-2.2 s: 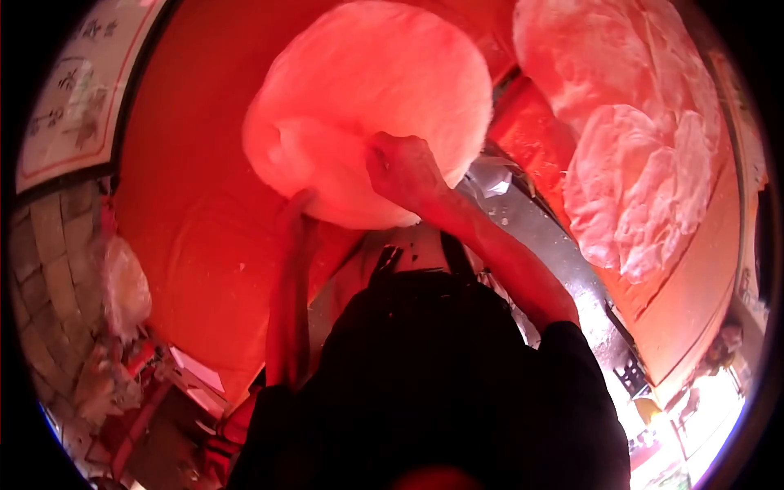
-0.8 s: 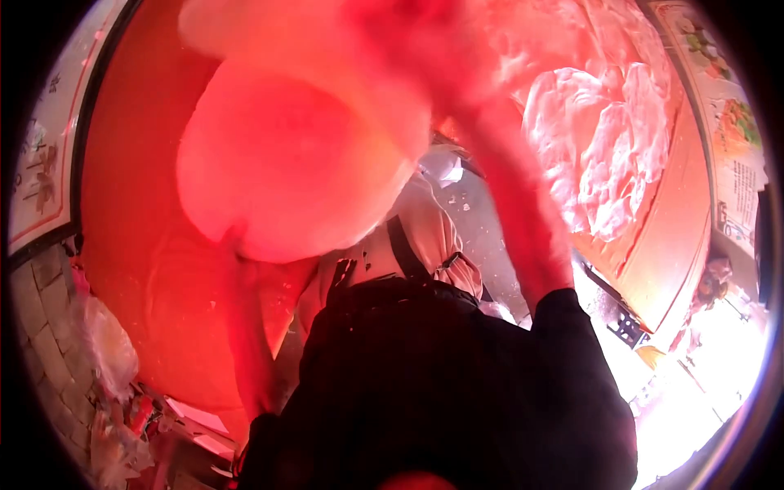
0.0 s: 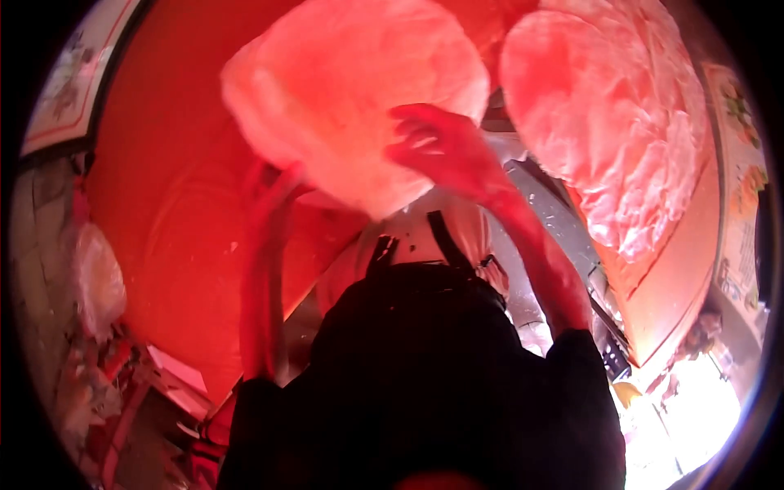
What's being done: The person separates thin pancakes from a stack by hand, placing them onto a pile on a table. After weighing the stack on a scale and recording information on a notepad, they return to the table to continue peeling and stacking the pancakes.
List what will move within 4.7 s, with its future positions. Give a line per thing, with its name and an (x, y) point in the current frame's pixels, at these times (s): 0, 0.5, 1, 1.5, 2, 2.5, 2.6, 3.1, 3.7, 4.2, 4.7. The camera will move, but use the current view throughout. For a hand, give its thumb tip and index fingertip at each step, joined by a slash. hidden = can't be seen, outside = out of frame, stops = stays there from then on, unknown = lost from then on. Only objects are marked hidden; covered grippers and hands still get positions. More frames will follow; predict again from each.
stack of thin pancakes: (355, 104) (341, 111) (339, 109) (331, 114) (336, 107) (351, 103) (351, 105) (333, 113) (317, 114) (305, 112) (306, 124)
thin round pancake: (358, 98) (359, 103) (358, 99) (358, 100) (463, 28) (541, 55) (544, 58) (555, 58) stops
thin round pancake: hidden hidden hidden hidden hidden (352, 105) (352, 107) (332, 115) (340, 100) (332, 101) (341, 79)
left hand: (292, 181)/(291, 156) (290, 164)/(282, 143) (277, 164)/(283, 147) (285, 170)/(280, 152) (295, 176)/(298, 155) (273, 190)/(275, 172) (273, 185)/(274, 169) (249, 194)/(252, 176) (251, 168)/(254, 151) (258, 158)/(260, 146) (253, 175)/(260, 157)
right hand: (396, 151)/(394, 119) (336, 145)/(336, 144) (321, 163)/(325, 144) (344, 123)/(355, 121) outside (621, 93)/(615, 88) (615, 85)/(611, 83) (640, 98)/(646, 99) (312, 158)/(325, 153) (295, 157)/(308, 156) (320, 93)/(325, 95)

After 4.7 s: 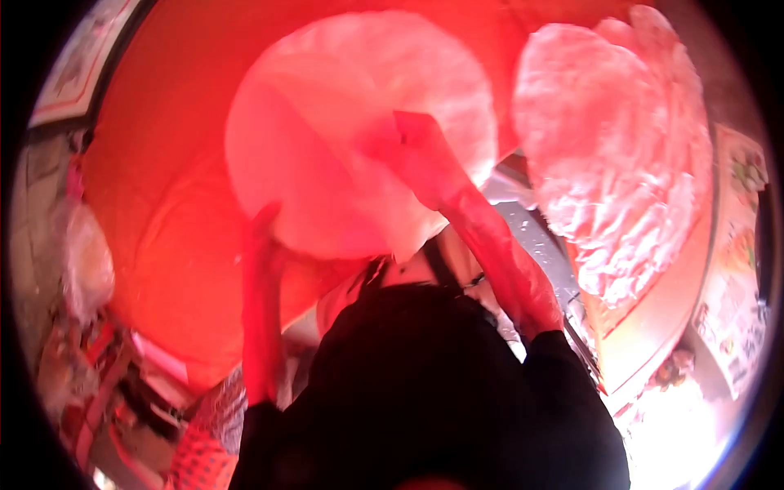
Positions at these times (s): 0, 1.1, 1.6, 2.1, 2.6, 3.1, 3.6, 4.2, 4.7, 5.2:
stack of thin pancakes: (343, 159) (354, 133) (345, 135) (348, 148) (385, 117) (410, 110) (379, 124) (352, 144) (343, 160) (361, 134)
thin round pancake: (380, 110) (583, 7) (583, 7) (583, 7) (583, 7) (583, 7) (583, 7) (583, 7) (583, 7) hidden
thin round pancake: hidden (357, 124) (349, 125) (411, 101) (691, 108) hidden hidden hidden hidden hidden
thin round pancake: hidden hidden hidden hidden (390, 113) (445, 95) (384, 120) (362, 134) (378, 120) (538, 4)
left hand: (283, 208)/(289, 186) (297, 191)/(285, 158) (290, 182)/(291, 161) (276, 222)/(294, 179) (298, 190)/(324, 144) (381, 264)/(403, 215) (289, 193)/(311, 157) (292, 199)/(293, 173) (282, 215)/(281, 186) (280, 213)/(277, 184)
right hand: (370, 139)/(372, 138) (343, 194)/(335, 158) (318, 201)/(315, 159) (411, 112)/(403, 125) (737, 127)/(729, 104) unknown

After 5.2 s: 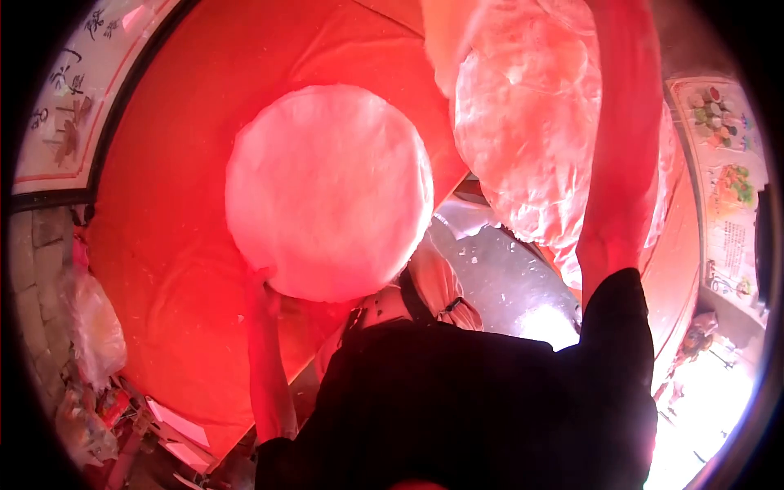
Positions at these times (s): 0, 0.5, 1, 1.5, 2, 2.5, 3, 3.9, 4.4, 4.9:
stack of thin pancakes: (330, 192) (324, 191) (314, 198) (316, 203) (313, 209) (314, 207) (296, 214) (281, 241) (302, 222) (286, 241)
thin round pancake: (330, 192) (320, 187) (293, 202) (287, 208) (287, 214) (282, 221) (250, 233) (407, 82) (457, 50) (379, 120)
thin round pancake: hidden hidden hidden hidden hidden hidden hidden (304, 217) (310, 214) (317, 203)
left hand: (271, 271)/(265, 246) (269, 266)/(266, 244) (271, 254)/(270, 235) (276, 248)/(275, 231) (281, 247)/(275, 233) (279, 248)/(277, 233) (275, 259)/(272, 246) (280, 274)/(273, 256) (416, 195)/(404, 171) (267, 281)/(260, 252)
right hand: outside (354, 218)/(346, 191) (297, 252)/(300, 225) (296, 264)/(291, 227) (308, 252)/(302, 236) (304, 269)/(296, 238) (319, 242)/(310, 221) (275, 62)/(267, 57) (530, 97)/(526, 98) (310, 264)/(308, 240)

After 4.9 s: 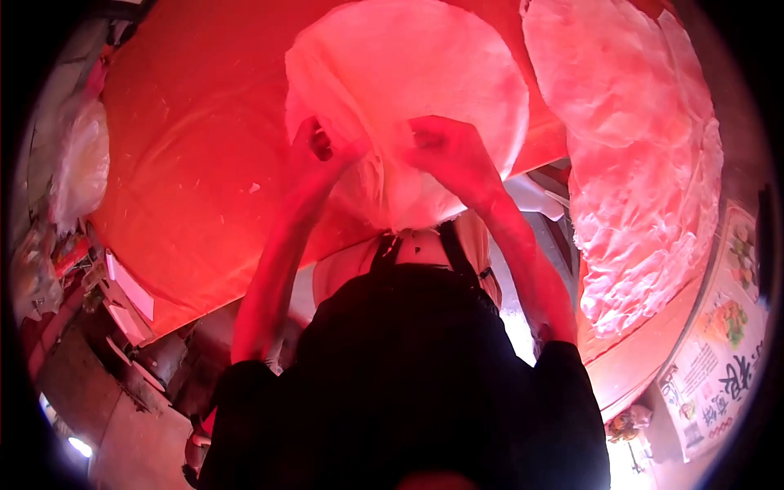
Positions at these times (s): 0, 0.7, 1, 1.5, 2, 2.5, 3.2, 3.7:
thin round pancake: (419, 100) (549, 85) (631, 108) (594, 112) stops
thin round pancake: hidden hidden hidden hidden (370, 113) (370, 98) hidden outside
right hand: (401, 154)/(404, 129) (635, 95)/(618, 85) (702, 168)/(697, 152) (420, 171)/(425, 140) (345, 158)/(352, 163) (464, 82)/(466, 83) unknown

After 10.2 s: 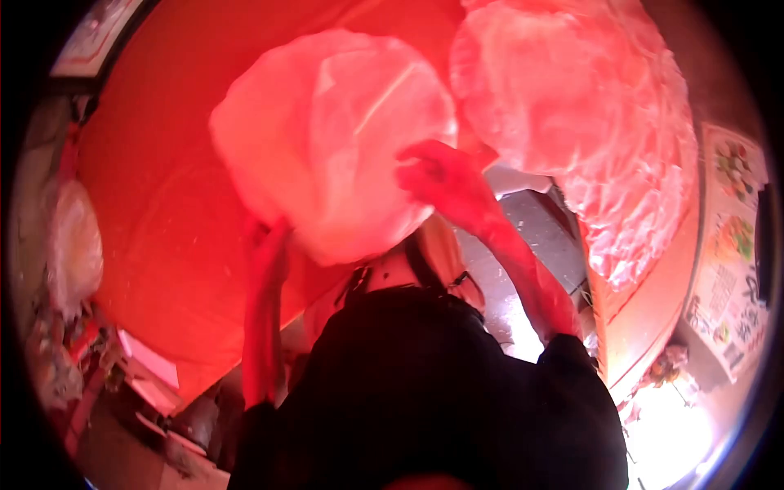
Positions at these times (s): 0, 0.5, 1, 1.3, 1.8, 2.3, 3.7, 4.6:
stack of thin pancakes: hidden (329, 146) (328, 149) (331, 149) (335, 149) (344, 146) (338, 141) (309, 144)
thin round pancake: hidden (332, 137) (336, 141) (334, 143) (336, 142) (336, 127) outside hidden
thin round pancake: hidden hidden hidden hidden hidden hidden (337, 135) (456, 68)
right hand: (403, 178)/(404, 162) (301, 173)/(303, 163) (344, 115)/(354, 105) (345, 123)/(346, 103) (333, 209)/(337, 185) (357, 122)/(356, 126) (358, 154)/(356, 130) (506, 37)/(490, 38)

